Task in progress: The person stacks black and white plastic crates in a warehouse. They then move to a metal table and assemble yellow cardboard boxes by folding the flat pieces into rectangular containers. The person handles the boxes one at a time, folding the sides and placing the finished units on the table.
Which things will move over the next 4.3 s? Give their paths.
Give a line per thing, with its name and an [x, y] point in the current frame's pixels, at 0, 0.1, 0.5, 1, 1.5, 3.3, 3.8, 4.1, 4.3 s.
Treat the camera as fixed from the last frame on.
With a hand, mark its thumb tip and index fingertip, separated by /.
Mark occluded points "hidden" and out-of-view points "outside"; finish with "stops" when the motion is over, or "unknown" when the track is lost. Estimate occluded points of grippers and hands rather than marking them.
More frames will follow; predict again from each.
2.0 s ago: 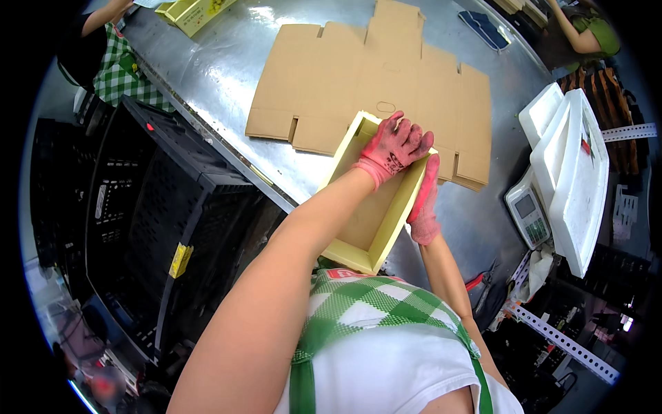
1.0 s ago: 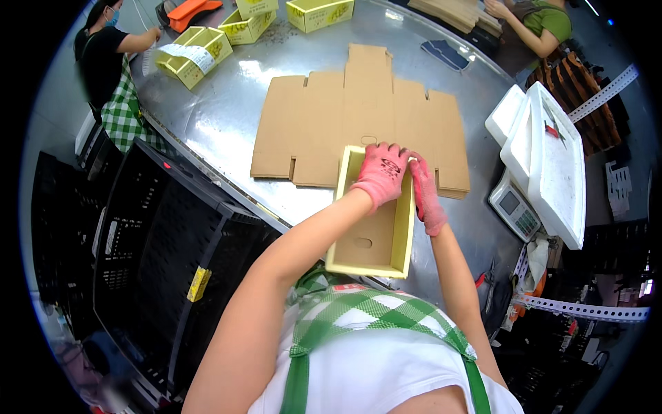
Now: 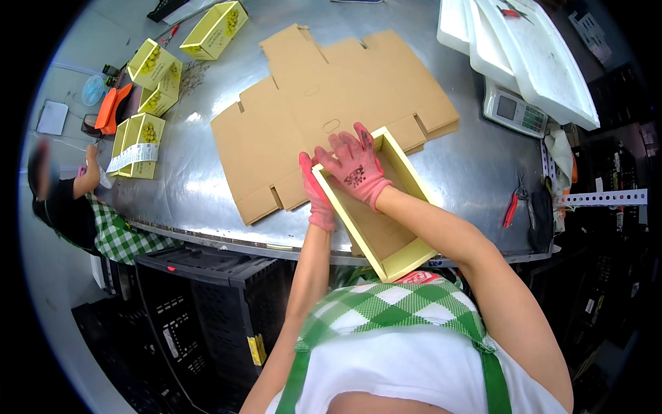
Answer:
yellow cardboard box: [376, 207] [377, 207] [378, 204] [377, 209] [378, 204] [370, 205] [371, 204] [372, 203] [376, 188]
left hand: [300, 158]/[331, 153] [301, 157]/[331, 154] [293, 155]/[322, 151] [297, 167]/[314, 146] [294, 160]/[314, 142] [398, 274]/[420, 243] [393, 280]/[413, 251] [387, 279]/[409, 247] [401, 256]/[410, 216]
right hand: [333, 168]/[317, 150] [333, 165]/[318, 151] [333, 163]/[321, 138] [383, 116]/[363, 114] [391, 110]/[370, 112] [423, 230]/[415, 218] [401, 216]/[403, 184] [406, 206]/[406, 183] [438, 180]/[430, 159]

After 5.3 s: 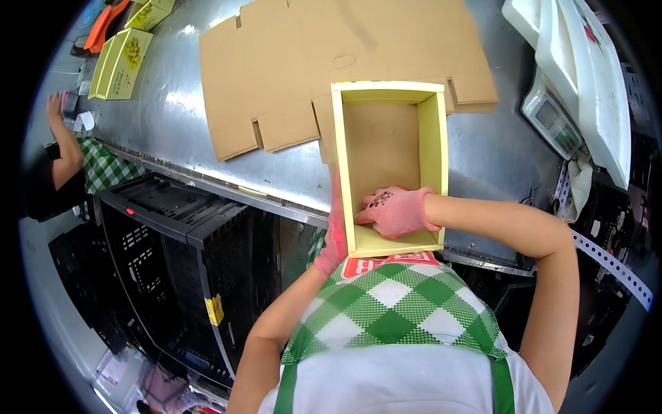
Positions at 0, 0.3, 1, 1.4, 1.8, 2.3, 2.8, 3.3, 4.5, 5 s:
yellow cardboard box: [389, 166] [397, 161] [397, 161] [394, 147] [397, 149] [386, 117] outside outside stops
yellow cardboard box: [343, 60] [343, 60] [343, 60] [343, 60] [343, 60] [343, 60] [343, 60] [348, 47] [361, 55] [354, 57]
left hand: [368, 221]/[341, 176] [318, 189]/[318, 162] [327, 161]/[309, 126] [368, 167]/[348, 130] [314, 124]/[305, 98] [370, 147]/[315, 103] [221, 15]/[221, 14] [242, 64]/[203, 70] [222, 101]/[206, 112] [310, 96]/[290, 83]
right hand: [377, 226]/[362, 223] [423, 188]/[404, 164] [464, 149]/[453, 126] [435, 158]/[426, 133] [446, 175]/[436, 151] [430, 175]/[420, 151] [415, 128]/[412, 104] [457, 84]/[479, 72] [485, 87]/[497, 91] [421, 81]/[429, 69]

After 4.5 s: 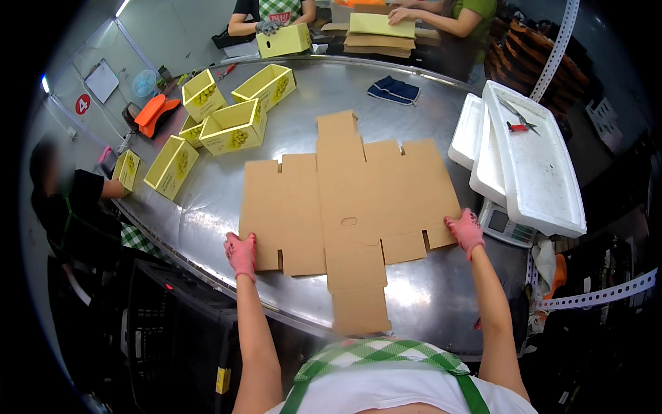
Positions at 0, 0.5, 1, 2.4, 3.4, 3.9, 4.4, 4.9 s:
yellow cardboard box: [350, 212] [345, 214] [349, 209] [363, 215] [357, 231] [361, 213] [359, 218] [350, 221]
left hand: [251, 234]/[237, 239] [315, 241]/[301, 230] [303, 226]/[274, 204] [282, 168]/[283, 164] [344, 303]/[353, 291] [340, 265]/[316, 245] [344, 268]/[337, 258] [339, 288]/[330, 262]
right hand: [445, 219]/[456, 218] [394, 226]/[400, 216] [389, 206]/[395, 195] [427, 167]/[426, 153] [380, 294]/[374, 285] [368, 270]/[374, 259] [366, 279]/[362, 250] [372, 281]/[365, 263]

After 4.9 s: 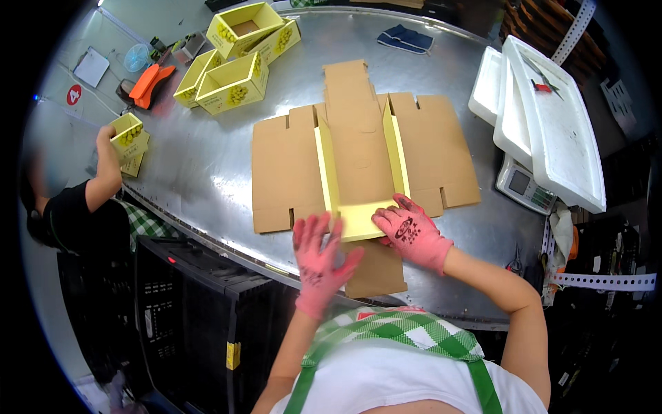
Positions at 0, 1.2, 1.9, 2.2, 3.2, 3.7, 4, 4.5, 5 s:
yellow cardboard box: [363, 174] [365, 193] [360, 182] [363, 187] [344, 186] [349, 180] [344, 180] [360, 186] [365, 214]
left hand: [352, 249]/[343, 220] [330, 226]/[335, 213] [327, 217]/[313, 192] [381, 262]/[385, 233] [366, 271]/[387, 249] [367, 269]/[386, 246] [366, 256]/[379, 235] [278, 204]/[279, 185] [317, 215]/[316, 197]
right hand: [387, 240]/[380, 220] [378, 264]/[350, 252] [368, 253]/[355, 226] [423, 201]/[419, 191] [381, 226]/[381, 211] [377, 220]/[379, 204] [386, 215]/[381, 202] [429, 201]/[430, 182] [415, 217]/[411, 203]

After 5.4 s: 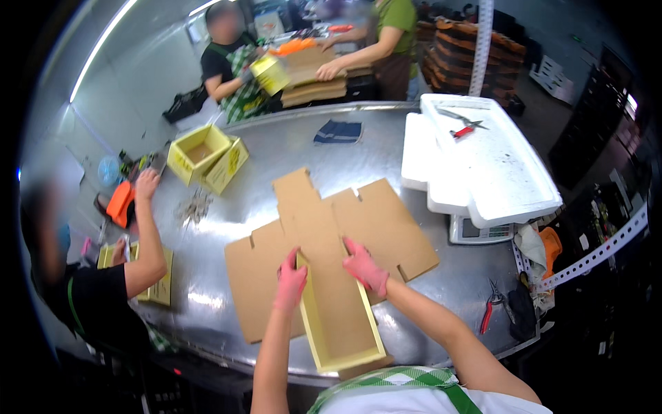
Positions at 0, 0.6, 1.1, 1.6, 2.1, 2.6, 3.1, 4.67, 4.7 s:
yellow cardboard box: [337, 308] [341, 340] [345, 334] [347, 339] [353, 343] [353, 341] [354, 338] stops
left hand: [307, 268]/[299, 249] [328, 308]/[325, 292] [334, 304]/[336, 292] [285, 303]/[290, 296] [335, 321]/[329, 293] [335, 305]/[327, 282] [360, 298]/[342, 268] [356, 286]/[348, 269] [357, 287]/[347, 271]
right hand: [345, 261]/[343, 240] [335, 303]/[329, 297] [339, 226]/[326, 235] [351, 288]/[343, 286] [359, 314]/[354, 295] [355, 287]/[349, 283] [362, 269]/[350, 271] stops

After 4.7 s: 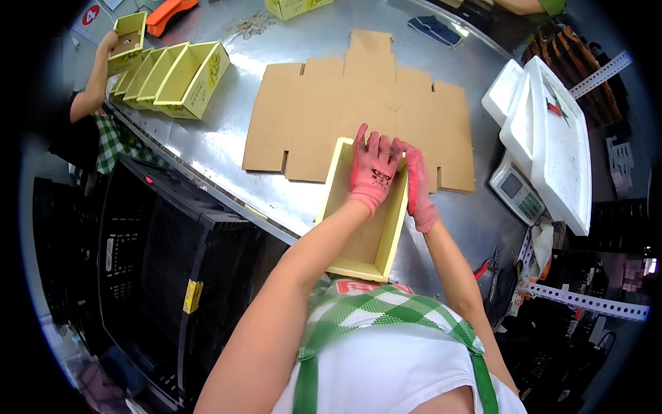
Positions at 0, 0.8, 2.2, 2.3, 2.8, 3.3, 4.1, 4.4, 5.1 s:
yellow cardboard box: [364, 211] [366, 212] [365, 211] [360, 211] [360, 208] [338, 154] [322, 31] [314, 25] [314, 25]
left hand: [391, 164]/[392, 141] [325, 138]/[349, 148] [278, 130]/[294, 117] [306, 133]/[324, 122] [324, 145]/[333, 152] [254, 150]/[252, 138] [339, 204]/[329, 185] [338, 205]/[328, 184] [273, 133]/[250, 138]
right hand: [412, 151]/[396, 145] [356, 156]/[349, 131] [453, 143]/[446, 132] [413, 147]/[406, 135] [403, 222]/[393, 205] [387, 182]/[378, 180] [328, 50]/[331, 49] [325, 49]/[341, 44] [452, 160]/[469, 163]

